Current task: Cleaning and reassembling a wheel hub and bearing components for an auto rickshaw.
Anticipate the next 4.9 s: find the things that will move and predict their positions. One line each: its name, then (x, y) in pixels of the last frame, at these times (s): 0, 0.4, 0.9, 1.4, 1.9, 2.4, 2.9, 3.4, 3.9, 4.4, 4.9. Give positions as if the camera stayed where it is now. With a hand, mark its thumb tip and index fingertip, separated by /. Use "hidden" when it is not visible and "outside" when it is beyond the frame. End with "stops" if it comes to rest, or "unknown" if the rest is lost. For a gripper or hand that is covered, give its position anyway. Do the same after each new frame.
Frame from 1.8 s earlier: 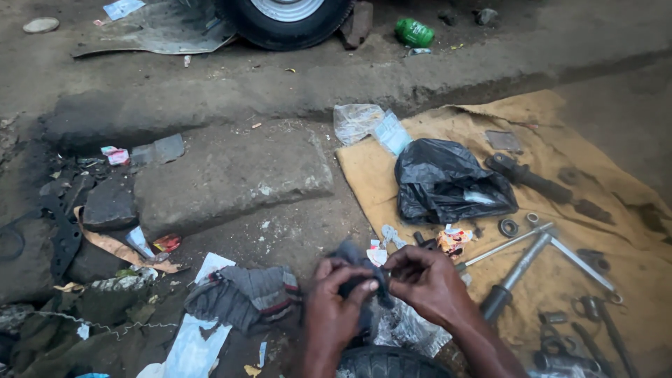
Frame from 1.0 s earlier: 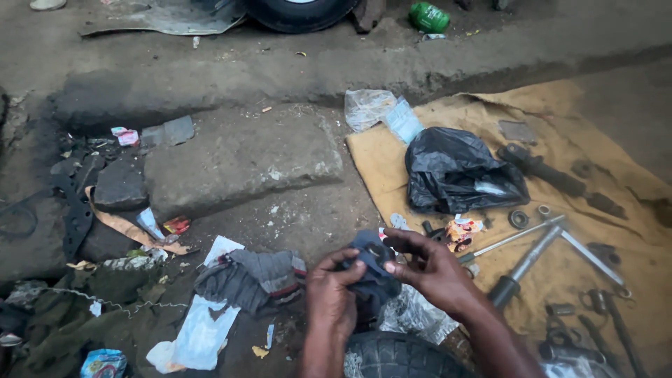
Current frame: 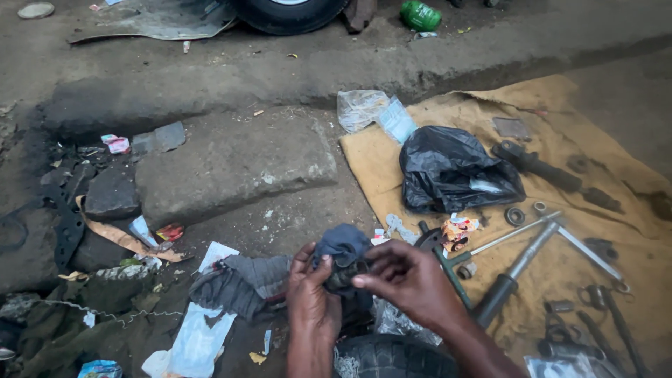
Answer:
dark blue rag: (342, 254) (324, 246) (292, 258) stops
metal spacer sleeve: (349, 272) (354, 273) (386, 229) (423, 263) (492, 377) hidden hidden hidden hidden hidden hidden
frayed gray-white rag: hidden hidden hidden (357, 332) outside outside outside outside outside outside outside
left hand: (328, 258)/(314, 243) (299, 256)/(295, 238) (339, 335)/(332, 320) (351, 356)/(341, 321) outside outside outside outside outside outside outside
right hand: (360, 282)/(366, 260) (376, 284)/(377, 265) (413, 239)/(411, 226) (460, 284)/(445, 266) outside outside outside outside outside outside outside

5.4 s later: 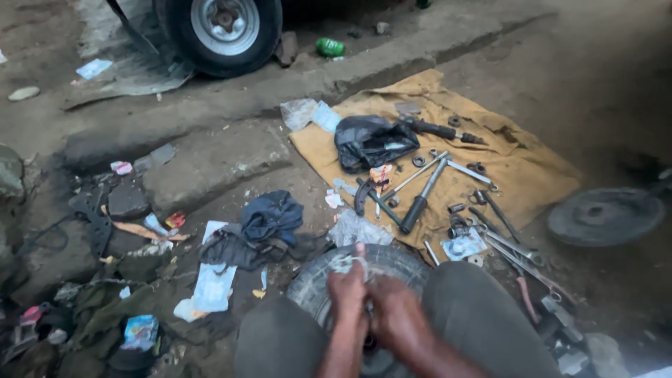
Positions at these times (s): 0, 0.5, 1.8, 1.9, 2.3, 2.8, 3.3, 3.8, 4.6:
metal spacer sleeve: hidden hidden hidden hidden (380, 254) (356, 270) (388, 263) (410, 236) (405, 246)
frayed gray-white rag: (350, 267) (360, 270) (354, 270) (335, 264) (340, 269) (343, 255) (320, 256) (404, 247) (380, 266)
left hand: (356, 251)/(364, 264) (362, 255)/(358, 237) (360, 258)/(356, 252) (337, 253)/(331, 248) (319, 245)/(340, 245) (339, 242)/(339, 229) (327, 238)/(332, 237) (394, 277)/(391, 258) (385, 270)/(382, 253)
right hand: (379, 302)/(362, 278) (376, 290)/(372, 266) (375, 290)/(368, 278) (364, 299)/(360, 286) (383, 271)/(394, 247) (386, 280)/(384, 260) (396, 260)/(394, 237) (413, 239)/(411, 235) (405, 245)/(414, 234)

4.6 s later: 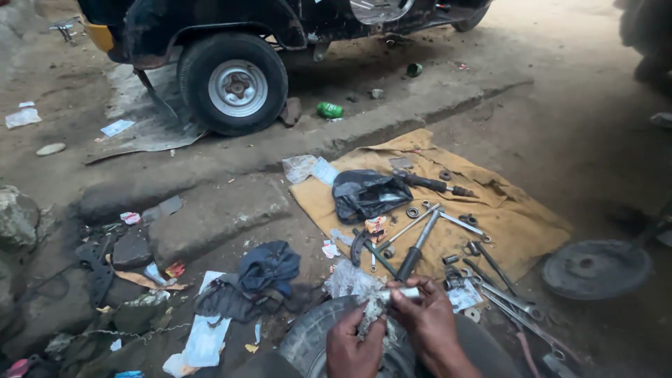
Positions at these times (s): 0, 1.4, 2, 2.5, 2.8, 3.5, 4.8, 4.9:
metal spacer sleeve: (400, 294) (395, 328) (403, 352) outside (390, 362) (362, 332) outside outside
frayed gray-white rag: (375, 314) (323, 317) (290, 313) (315, 350) (329, 372) stops
small dark metal ring: (379, 356) (379, 356) (379, 356) (373, 353) (350, 340) (346, 334) hidden hidden
left hand: (380, 318)/(377, 301) (323, 305)/(322, 313) (293, 321)/(289, 301) (338, 370)/(331, 345) (349, 345)/(347, 337) (348, 344)/(345, 337) (344, 345)/(340, 326) (344, 344)/(339, 326)
right hand: (399, 292)/(409, 281) (378, 341)/(380, 330) (404, 330)/(405, 335) (373, 350)/(379, 347) (361, 335)/(357, 342) (365, 331)/(364, 322) outside outside

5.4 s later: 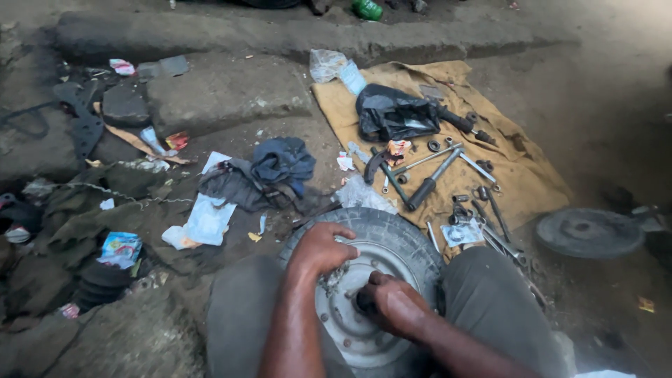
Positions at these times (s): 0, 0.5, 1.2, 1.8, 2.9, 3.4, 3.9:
frayed gray-white rag: (335, 276) (332, 276) (329, 286) hidden hidden (351, 302) hidden
left hand: (357, 255)/(351, 238) (354, 253)/(351, 238) (350, 268)/(345, 258) (360, 291)/(348, 277) stops
right hand: (368, 308)/(362, 298) (371, 307)/(366, 295) (391, 311)/(391, 309) (386, 333)/(374, 298) (383, 336)/(375, 290) (378, 338)/(379, 289) (380, 329)/(376, 299)

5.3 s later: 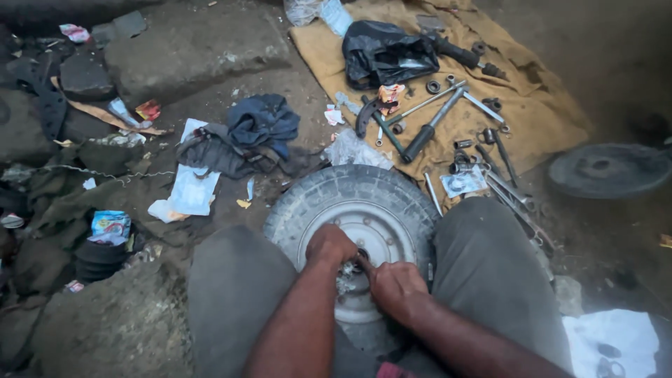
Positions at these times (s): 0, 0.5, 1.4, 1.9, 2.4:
frayed gray-white rag: (346, 276) (343, 278) (345, 280) (349, 213) (346, 179)
left hand: (353, 254)/(337, 246) (349, 257)/(337, 247) (349, 254)/(336, 244) (355, 187)/(352, 183) (339, 167)/(332, 153)
right hand: (378, 279)/(362, 258) (383, 273)/(376, 269) (374, 280)/(372, 270) (363, 223)/(356, 211) (373, 195)/(380, 140)

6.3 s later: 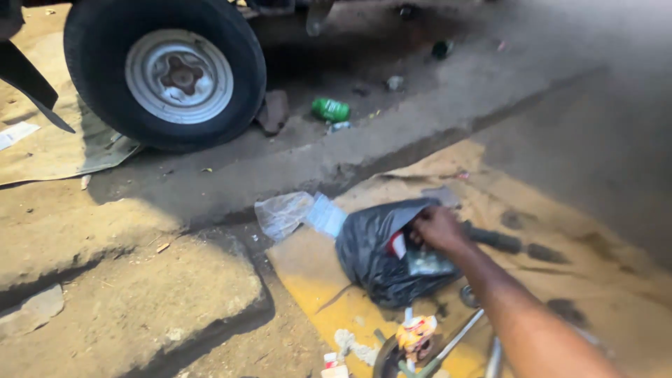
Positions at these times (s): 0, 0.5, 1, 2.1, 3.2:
small red and white box: (397, 245) (395, 256) outside outside hidden
black plastic bag: (386, 255) (403, 240) (401, 261) stops
right hand: (412, 219)/(414, 223) (391, 270)/(390, 239) outside/(469, 362) outside unknown

